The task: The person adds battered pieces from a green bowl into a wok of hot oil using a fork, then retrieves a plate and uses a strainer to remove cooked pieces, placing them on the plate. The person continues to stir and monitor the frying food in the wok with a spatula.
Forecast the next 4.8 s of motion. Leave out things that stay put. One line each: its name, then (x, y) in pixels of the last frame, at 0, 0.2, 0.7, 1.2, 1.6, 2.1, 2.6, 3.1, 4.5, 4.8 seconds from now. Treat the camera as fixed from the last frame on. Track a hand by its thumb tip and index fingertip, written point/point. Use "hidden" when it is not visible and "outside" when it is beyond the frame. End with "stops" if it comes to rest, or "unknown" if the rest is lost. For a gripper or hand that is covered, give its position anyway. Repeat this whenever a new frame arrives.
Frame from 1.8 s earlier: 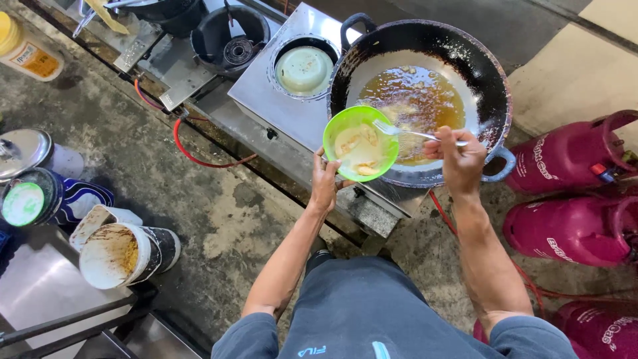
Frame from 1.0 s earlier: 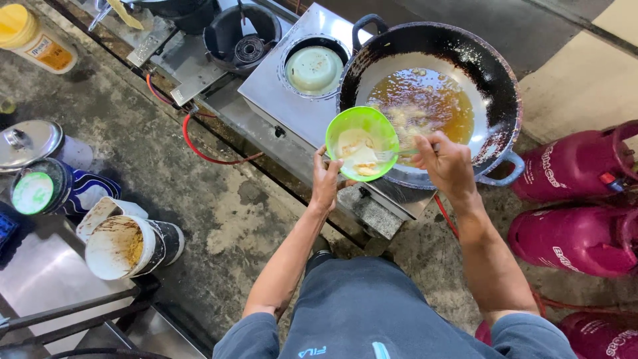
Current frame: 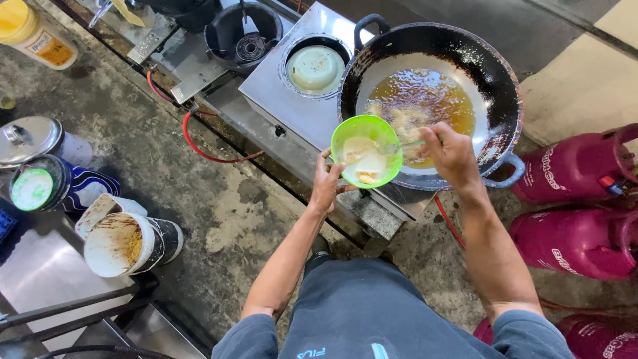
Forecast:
green plastic bowl: (366, 152) (368, 154) (371, 155) (372, 156) (371, 151) (374, 151) (372, 150) (376, 153) stops
battered piece: (367, 177) (368, 180) (370, 182) (371, 183) (371, 177) (374, 178) (372, 177) (376, 180) stops
left hand: (344, 163)/(333, 147) (345, 164)/(335, 148) (345, 163)/(339, 149) (347, 164)/(341, 149) (347, 161)/(340, 148) (347, 161)/(342, 146) (345, 159)/(341, 147) (349, 161)/(344, 148) stops
right hand: (425, 130)/(423, 138) (429, 130)/(426, 136) (434, 127)/(428, 137) (445, 128)/(438, 138) (429, 138)/(426, 147) (424, 147)/(419, 148) (428, 148)/(425, 148) (425, 140)/(419, 143) (421, 139)/(415, 145) (430, 141)/(425, 147)

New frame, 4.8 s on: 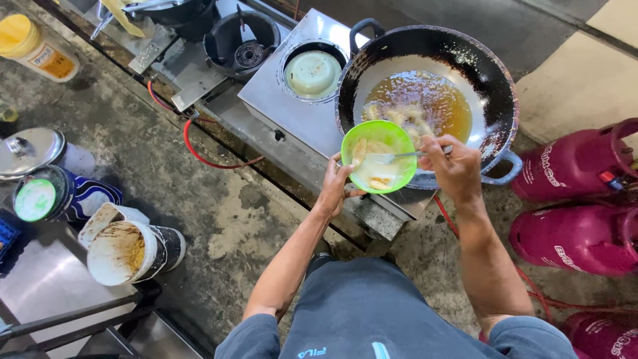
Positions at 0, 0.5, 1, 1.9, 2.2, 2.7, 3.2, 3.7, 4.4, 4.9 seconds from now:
metal fork: (407, 155) (404, 150) (407, 157) (405, 160) (404, 152) (407, 159) (394, 151) (390, 151) (403, 157) (400, 156)
right hand: (429, 140)/(424, 146) (428, 136)/(423, 143) (424, 143)/(422, 149) (421, 145)/(419, 152) (424, 140)/(420, 145) (424, 142)/(424, 149) (411, 140)/(409, 144) (399, 149)/(400, 147) (429, 139)/(426, 144) (422, 141)/(416, 148)

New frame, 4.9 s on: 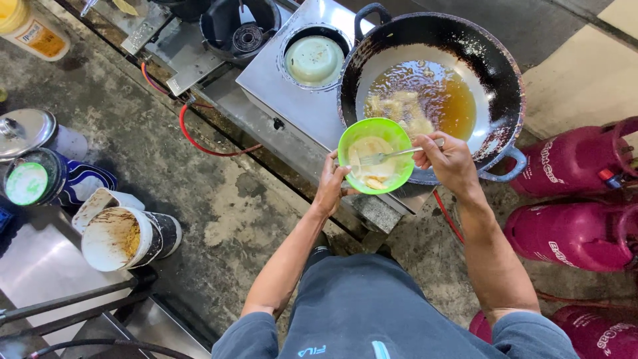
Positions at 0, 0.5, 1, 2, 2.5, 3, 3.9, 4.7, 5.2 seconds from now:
green plastic bowl: (376, 156) (374, 153) (376, 151) (353, 140) (360, 144) (363, 146) (374, 154) stops
metal fork: (399, 153) (404, 148) (402, 149) (447, 121) (463, 125) (476, 122) (420, 149) (407, 147) (406, 153)
battered piece: (354, 157) (353, 152) (353, 149) (403, 109) (436, 121) hidden hidden hidden hidden
battered piece: (375, 182) (375, 180) (377, 177) (359, 166) (366, 170) (367, 172) (372, 181) stops
left hand: (349, 167)/(344, 147) (348, 164)/(343, 149) (352, 163)/(343, 145) (331, 156)/(324, 144) (337, 159)/(330, 145) (339, 162)/(331, 147) (348, 162)/(342, 146) stops
right hand: (422, 138)/(415, 145) (436, 137)/(425, 141) (424, 140)/(416, 144) (475, 114)/(465, 120) (476, 116)/(472, 121) (504, 116)/(497, 121) (439, 140)/(434, 141) (431, 138)/(422, 144) (434, 139)/(424, 147)

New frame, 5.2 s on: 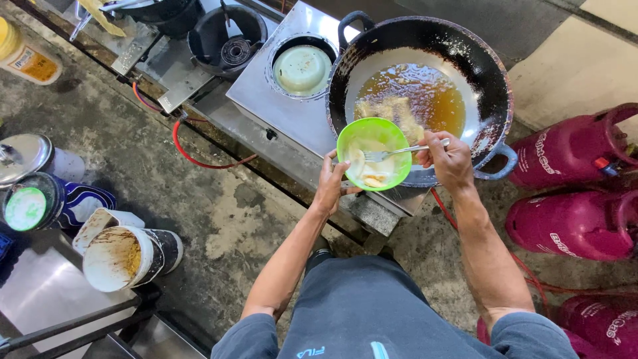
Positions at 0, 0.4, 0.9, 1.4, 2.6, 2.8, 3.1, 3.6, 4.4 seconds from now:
green plastic bowl: (374, 154) (376, 151) (381, 139) (374, 142) (370, 145) (373, 146) (373, 148) stops
metal fork: (404, 151) (408, 147) (461, 122) (471, 130) (411, 146) (408, 151) (418, 148) stops
battered piece: (357, 160) (360, 154) (410, 112) (440, 131) hidden hidden hidden hidden hidden
battered piece: (373, 181) (376, 178) (384, 166) (379, 168) (374, 174) (374, 174) (373, 176) stops
left hand: (348, 162)/(342, 149) (351, 159)/(345, 146) (357, 152)/(349, 138) (351, 156)/(345, 142) stops
right hand: (430, 135)/(421, 143) (436, 132)/(426, 140) (495, 117)/(483, 123) (488, 116)/(484, 124) (429, 154)/(429, 146) (427, 152)/(428, 147) (435, 142)/(436, 138) (441, 136)/(437, 138) (433, 141)/(435, 140)

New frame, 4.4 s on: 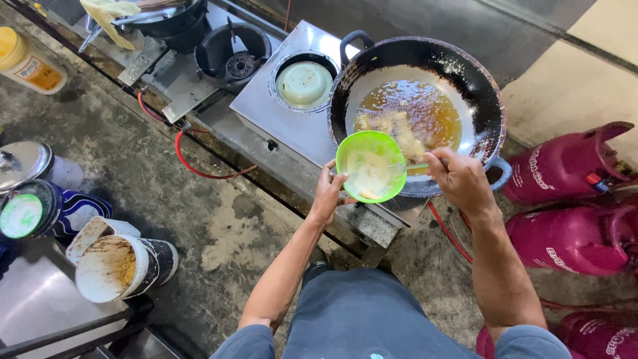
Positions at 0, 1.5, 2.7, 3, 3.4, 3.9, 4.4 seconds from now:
green plastic bowl: (371, 167) (379, 168) (360, 136) (364, 142) (360, 142) (362, 148) (356, 148)
metal fork: (413, 168) (399, 165) (458, 126) (453, 117) (457, 111) (405, 152) (388, 156)
battered piece: hidden (356, 172) (425, 118) (428, 110) hidden hidden hidden
battered piece: (369, 194) (375, 196) (367, 164) (370, 169) (366, 168) (364, 174) (361, 174)
left hand: (347, 174)/(340, 159) (352, 172)/(349, 161) (338, 152)/(331, 141) (342, 156)/(335, 145) (339, 156)/(331, 145) (339, 159)/(333, 145) (332, 158)/(327, 147)
right hand: (428, 157)/(430, 156) (422, 154)/(415, 160) (479, 117)/(472, 124) (466, 108)/(461, 115) (477, 107)/(469, 111) (424, 139)/(420, 143) (401, 158)/(402, 154)

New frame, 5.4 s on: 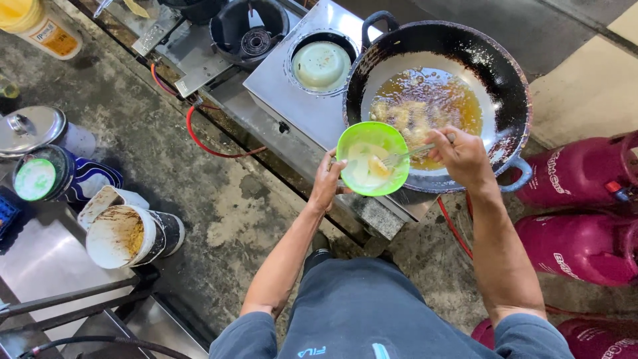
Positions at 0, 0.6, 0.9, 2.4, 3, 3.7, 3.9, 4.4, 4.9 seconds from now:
green plastic bowl: (373, 159) (373, 157) (372, 158) (373, 160) (360, 137) (357, 140) (358, 141) (364, 145) (351, 178)
metal fork: (416, 151) (401, 162) (396, 169) (402, 157) (428, 121) (432, 114) (431, 115) (444, 115) (375, 186)
battered piece: (379, 167) (359, 179) (359, 179) (354, 171) (381, 115) (403, 108) (403, 106) hidden hidden
left hand: (345, 161)/(342, 147) (343, 159)/(344, 147) (342, 159)/(344, 147) (343, 160)/(345, 148) (338, 150)/(332, 138) (336, 155)/(329, 142) (337, 154)/(330, 143) (340, 159)/(335, 147) (325, 189)/(328, 175)
right hand: (433, 133)/(429, 139) (420, 150)/(416, 150) (410, 163)/(410, 159) (429, 141)/(419, 150) (461, 112)/(448, 120) (444, 105)/(440, 110) (441, 106)/(437, 110) (479, 116)/(466, 121) (380, 199)/(381, 186)

